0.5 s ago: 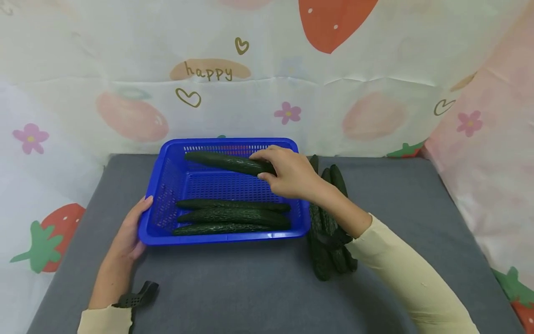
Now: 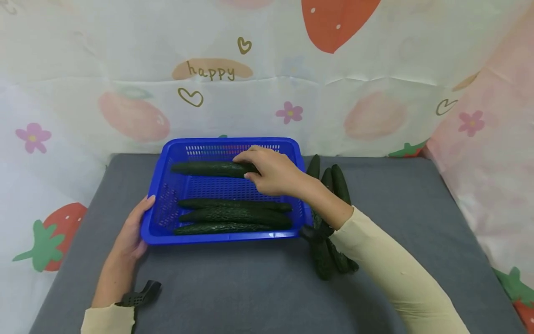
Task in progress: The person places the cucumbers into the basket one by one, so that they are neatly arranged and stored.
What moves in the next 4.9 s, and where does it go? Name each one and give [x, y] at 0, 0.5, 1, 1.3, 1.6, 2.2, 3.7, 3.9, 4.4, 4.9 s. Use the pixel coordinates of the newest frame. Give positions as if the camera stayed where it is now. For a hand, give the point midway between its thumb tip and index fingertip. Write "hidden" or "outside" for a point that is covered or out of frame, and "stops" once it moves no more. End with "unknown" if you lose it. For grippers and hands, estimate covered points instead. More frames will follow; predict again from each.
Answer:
dark green cucumber: [225, 170] [232, 184] stops
dark green cucumber: [346, 214] [346, 214] [346, 214] [346, 214] [346, 214] [346, 214] [346, 214] [346, 214] [349, 219] [354, 222]
right hand: [237, 168] [248, 169] [261, 169] [273, 168] [285, 168] [313, 175] [338, 201] [337, 203] [339, 203] [341, 207]

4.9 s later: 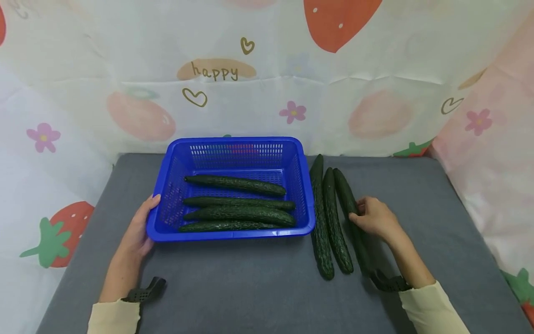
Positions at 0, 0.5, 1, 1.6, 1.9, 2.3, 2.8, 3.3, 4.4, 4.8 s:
dark green cucumber: [355, 221] [365, 222] [367, 223] [365, 214] [354, 200] [337, 188] [309, 171] [279, 166] [231, 165] [238, 191]
right hand: [345, 207] [348, 208] [349, 209] [347, 204] [341, 196] [327, 187] [306, 173] [275, 169] [230, 167] [225, 161]

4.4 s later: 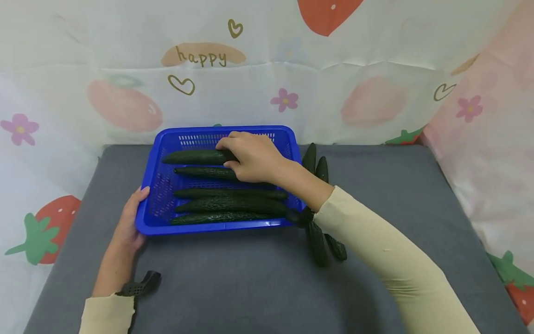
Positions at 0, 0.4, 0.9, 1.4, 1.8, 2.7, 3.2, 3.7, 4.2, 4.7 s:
dark green cucumber: [222, 157] [229, 183] stops
right hand: [221, 159] [215, 153] [237, 154] [257, 156] [273, 164] [298, 169] [311, 177] [318, 188] [319, 196] [317, 200]

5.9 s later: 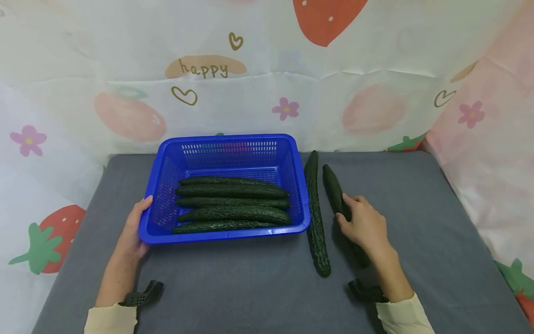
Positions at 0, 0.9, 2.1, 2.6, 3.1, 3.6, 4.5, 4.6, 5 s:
dark green cucumber: [345, 216] [349, 215] [349, 215] [348, 214] [348, 213] [349, 213] [348, 213] [349, 214] [351, 203]

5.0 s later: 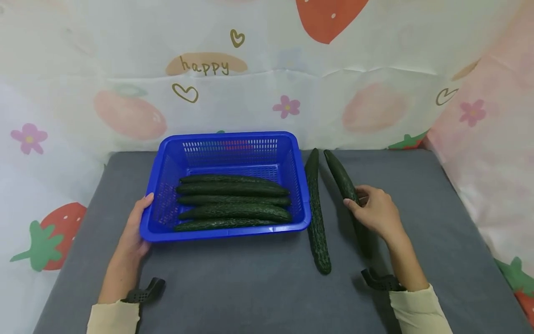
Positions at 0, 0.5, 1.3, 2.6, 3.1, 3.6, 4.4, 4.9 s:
dark green cucumber: [352, 201] [345, 187] [318, 160] [252, 151] [236, 148] [233, 168] stops
right hand: [340, 193] [334, 182] [313, 163] [251, 155] [237, 148] [250, 147] [285, 153] [303, 163]

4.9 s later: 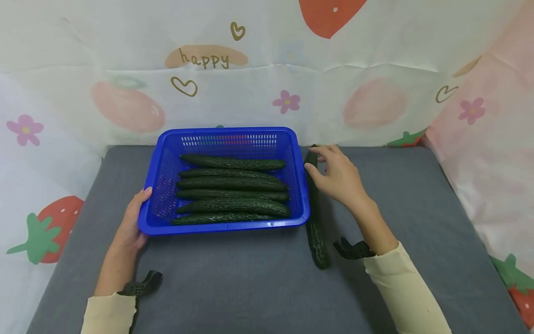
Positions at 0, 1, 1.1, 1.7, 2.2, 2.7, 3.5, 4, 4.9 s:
long dark green cucumber: [314, 207] [314, 207] [314, 207] [314, 207] [317, 208] [321, 208] [327, 209] [327, 208] [339, 214]
right hand: [303, 159] [308, 182] [308, 185] [305, 194] [309, 193] [315, 191] [320, 192] [320, 193] [324, 196]

